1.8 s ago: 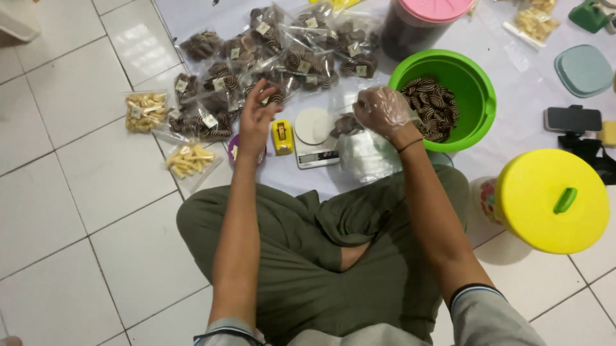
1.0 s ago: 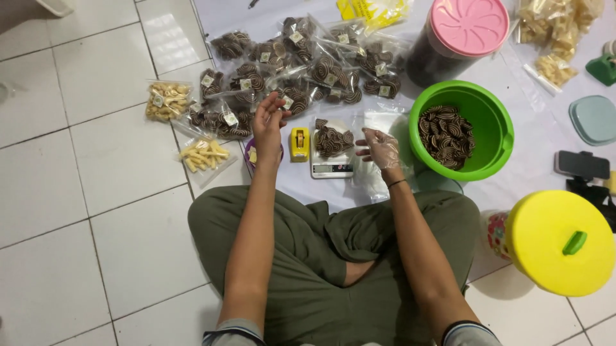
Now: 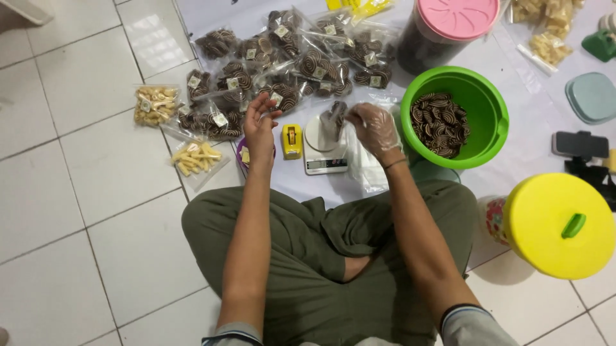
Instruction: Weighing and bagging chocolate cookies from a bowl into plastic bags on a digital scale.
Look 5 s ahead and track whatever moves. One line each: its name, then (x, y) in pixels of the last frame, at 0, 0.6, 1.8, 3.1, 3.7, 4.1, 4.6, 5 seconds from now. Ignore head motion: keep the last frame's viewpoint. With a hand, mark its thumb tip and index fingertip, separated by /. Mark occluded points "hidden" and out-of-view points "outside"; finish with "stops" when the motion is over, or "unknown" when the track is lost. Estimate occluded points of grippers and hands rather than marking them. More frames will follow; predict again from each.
clear plastic bag of chocolate cookies: (333, 121) (324, 132) stops
left hand: (271, 122)/(266, 94) (264, 114)/(253, 87) (359, 118)/(362, 105) (430, 141)/(430, 129) (242, 121)/(239, 112) (311, 129)/(313, 121) (297, 121)/(299, 113) (297, 120)/(299, 111)
right hand: (346, 115)/(348, 115) (347, 117)/(343, 116) (441, 132)/(451, 127) (433, 116)/(436, 109) (436, 124)/(437, 118) (420, 130)/(422, 108) (398, 103)/(403, 98) (368, 98)/(367, 98)

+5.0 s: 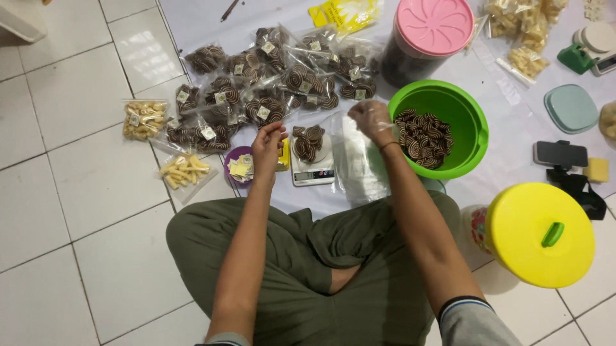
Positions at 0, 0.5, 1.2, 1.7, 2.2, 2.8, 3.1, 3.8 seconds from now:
right hand: (348, 113)/(348, 112) (391, 143)/(393, 129) (412, 148)/(408, 138) (403, 153)/(406, 152) (401, 145)/(405, 138) (402, 163)/(405, 154) (412, 143)/(412, 140) (358, 137)/(358, 131)

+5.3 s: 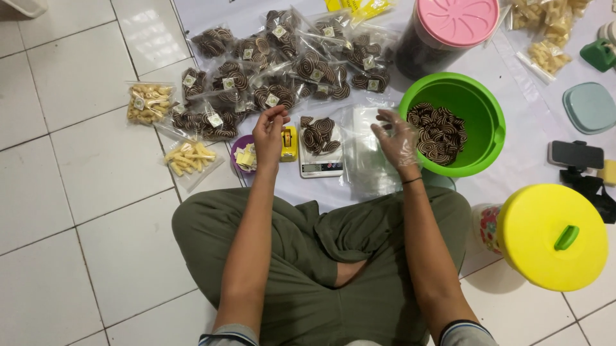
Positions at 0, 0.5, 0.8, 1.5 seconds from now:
left hand: (281, 117)/(284, 108) (283, 118)/(287, 109) (300, 126)/(299, 114) (310, 153)/(312, 128)
right hand: (374, 122)/(380, 109) (357, 116)/(366, 106) (348, 122)/(352, 122) (342, 120)/(340, 115)

